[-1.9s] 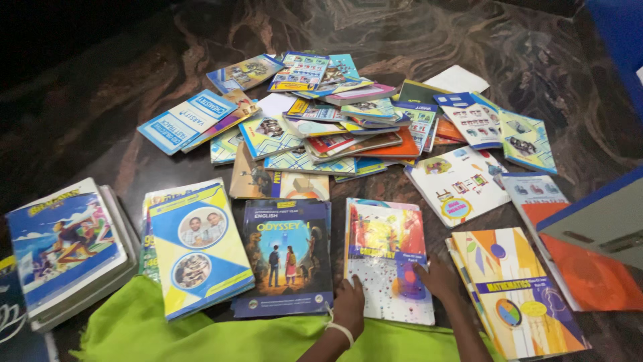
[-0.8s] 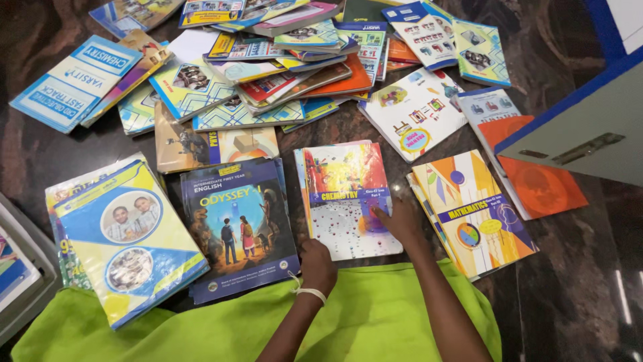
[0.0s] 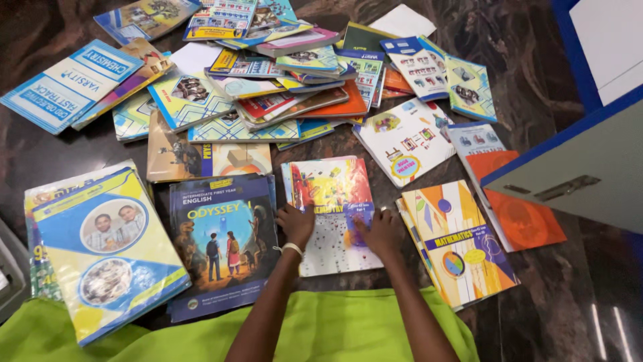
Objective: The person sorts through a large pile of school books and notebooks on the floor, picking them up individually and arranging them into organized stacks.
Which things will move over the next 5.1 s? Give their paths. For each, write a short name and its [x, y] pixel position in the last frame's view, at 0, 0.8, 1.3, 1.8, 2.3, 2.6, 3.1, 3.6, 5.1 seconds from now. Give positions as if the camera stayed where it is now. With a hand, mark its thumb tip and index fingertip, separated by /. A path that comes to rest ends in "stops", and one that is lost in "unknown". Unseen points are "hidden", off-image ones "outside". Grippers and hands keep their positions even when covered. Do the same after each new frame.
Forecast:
Physics textbook with Mars rover cover: [209, 158] [209, 158] [209, 158] [209, 158] [209, 158] [209, 158] [209, 158] [194, 157] [280, 273]
left hand: [314, 203]/[288, 204] [300, 219]/[291, 200] [304, 219]/[295, 205] [298, 226]/[293, 220] [298, 221]/[298, 222] [301, 228]/[296, 228] [155, 215]/[181, 214] [155, 213]/[182, 206] [229, 276]/[239, 266]
right hand: [356, 219]/[377, 210] [354, 223]/[375, 203] [355, 217]/[376, 199] [371, 218]/[377, 221] [374, 215]/[379, 216] [376, 217]/[382, 219] [280, 171]/[287, 166] [251, 146]/[270, 146] [370, 238]/[354, 231]

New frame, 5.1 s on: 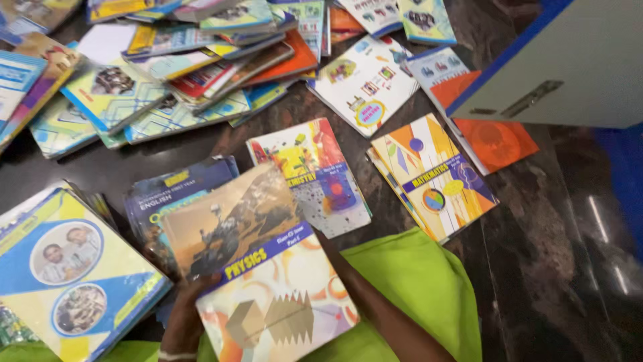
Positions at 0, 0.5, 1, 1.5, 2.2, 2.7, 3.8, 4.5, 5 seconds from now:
Physics textbook with Mars rover cover: [261, 263] [323, 195] [314, 185] [305, 185] [308, 188] [305, 193] [303, 183] [308, 180] [313, 176]
left hand: [215, 275]/[224, 262] [301, 198]/[281, 172] [298, 228]/[267, 211] [285, 222]/[266, 207] [283, 224]/[264, 210] [270, 179]/[256, 180] [277, 175]/[249, 161] [278, 203]/[267, 186] [312, 237]/[267, 205]
right hand: [347, 203]/[331, 200] [350, 197]/[359, 170] [347, 182]/[353, 162] [336, 185]/[343, 169] [334, 191]/[343, 171] [337, 180]/[336, 175] [325, 182]/[339, 163] [335, 194]/[346, 182] [336, 208]/[350, 197]

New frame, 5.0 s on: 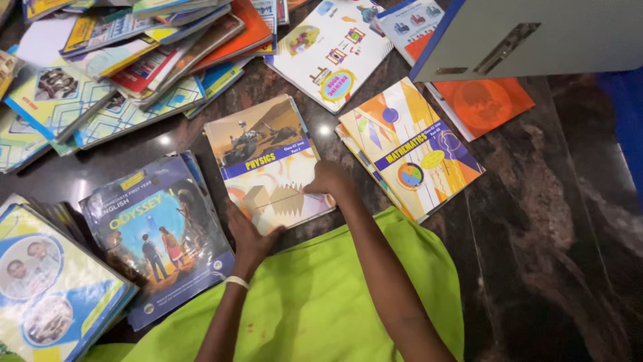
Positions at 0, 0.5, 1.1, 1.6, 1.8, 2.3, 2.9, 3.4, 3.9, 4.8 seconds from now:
Physics textbook with Mars rover cover: [269, 166] [263, 165] [280, 158] [392, 148] [425, 143] [396, 149] [314, 180] [240, 247] [296, 209] [350, 161]
left hand: [283, 227]/[229, 200] [278, 229]/[236, 196] [277, 226]/[229, 199] [272, 223]/[248, 199] [346, 214]/[332, 192] [391, 169]/[369, 168] [293, 215]/[283, 184] [230, 237]/[224, 189] [270, 221]/[260, 194] [350, 202]/[336, 196]
right hand: [306, 193]/[322, 179] [297, 170]/[321, 170] [321, 159]/[340, 155] [425, 150]/[437, 144] [458, 140]/[469, 122] [412, 153]/[447, 117] [389, 158]/[393, 133] [335, 230]/[367, 194] [337, 209]/[353, 180] [402, 151]/[422, 160]

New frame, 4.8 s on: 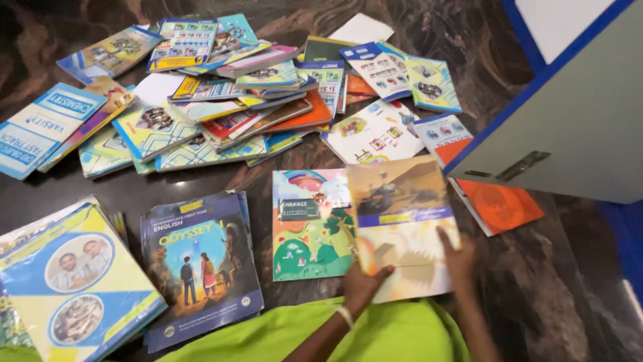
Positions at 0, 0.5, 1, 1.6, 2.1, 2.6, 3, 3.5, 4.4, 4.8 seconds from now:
Physics textbook with Mars rover cover: [404, 227] [427, 227] stops
yellow notebook with diamond-shaped photos: [268, 76] [268, 76] [268, 76] [268, 76] [268, 76] [268, 76] [268, 76] [268, 76] [247, 89] [302, 125]
left hand: [393, 267]/[378, 262] [406, 285]/[393, 257] [413, 290]/[391, 251] [327, 287]/[322, 252] [287, 286]/[281, 258] [291, 287]/[285, 261] [295, 256]/[289, 252] [295, 243]/[288, 219] [294, 248]/[285, 226] [293, 247]/[282, 222]
right hand: [439, 233]/[457, 245] [448, 224]/[470, 220] [441, 239]/[476, 239] [363, 259]/[379, 235] [335, 273]/[349, 253] [339, 272]/[352, 254] [337, 267]/[348, 250] [279, 126]/[289, 112] [254, 98]/[271, 94] [311, 172]/[311, 169]

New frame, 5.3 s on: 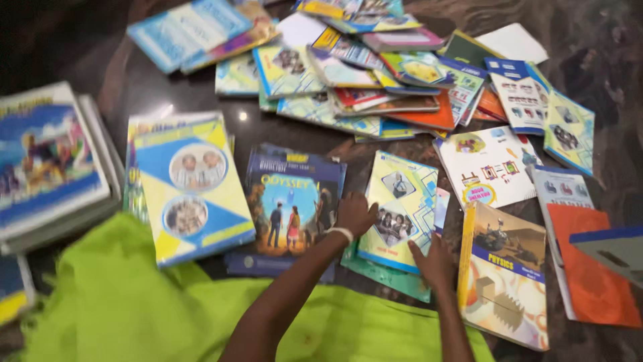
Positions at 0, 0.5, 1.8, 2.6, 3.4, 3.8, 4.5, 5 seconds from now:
yellow notebook with diamond-shaped photos: [399, 211] [449, 205] [186, 208] [133, 214] [109, 211] [101, 181] [181, 201] [181, 213]
left hand: [377, 205]/[364, 202] [416, 204]/[400, 192] [169, 210]/[137, 198] [121, 203]/[121, 179] [108, 203]/[93, 177] [105, 182]/[108, 191] [147, 200]/[140, 215] [159, 190]/[120, 186]
right hand: [409, 241]/[427, 233] [454, 231]/[468, 223] [221, 201]/[248, 180] [188, 215]/[220, 176] [172, 217]/[201, 180] [168, 197]/[185, 177] [215, 195]/[231, 203] [214, 206]/[232, 207]

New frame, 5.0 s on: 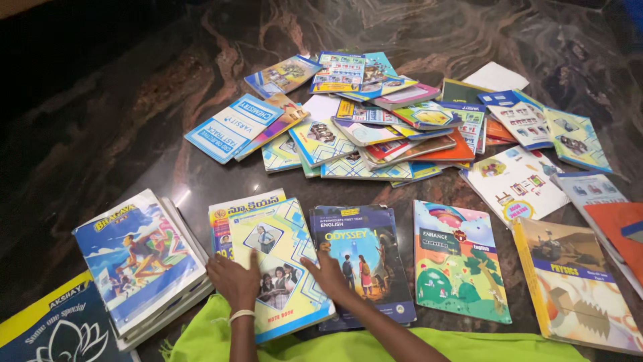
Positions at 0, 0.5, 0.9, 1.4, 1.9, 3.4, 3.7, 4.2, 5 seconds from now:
yellow notebook with diamond-shaped photos: [278, 267] [295, 260] [285, 259] [279, 270] [269, 263] [276, 267] stops
green and purple Mathematics book: [427, 116] [427, 116] [427, 116] [427, 116] [427, 116] [455, 221] [462, 244] [488, 255] [558, 226]
colourful Enhance Handwriting book: [459, 259] [459, 259] [459, 259] [459, 259] [459, 259] [459, 259] [459, 259] [459, 259] [513, 259]
left hand: [253, 250]/[218, 252] [250, 252]/[218, 248] [254, 250]/[219, 245] [257, 246]/[219, 249] [296, 252]/[260, 235] [403, 219]/[394, 209] [433, 254]/[403, 233] [459, 269]/[434, 250] [462, 218]/[458, 216]
right hand: [302, 258]/[313, 257] [318, 243]/[318, 240] [307, 239]/[317, 234] [301, 257]/[315, 255] [363, 260]/[369, 253] [442, 277]/[446, 272] [464, 262]/[478, 252] [482, 265]/[514, 251] [556, 229]/[575, 210]

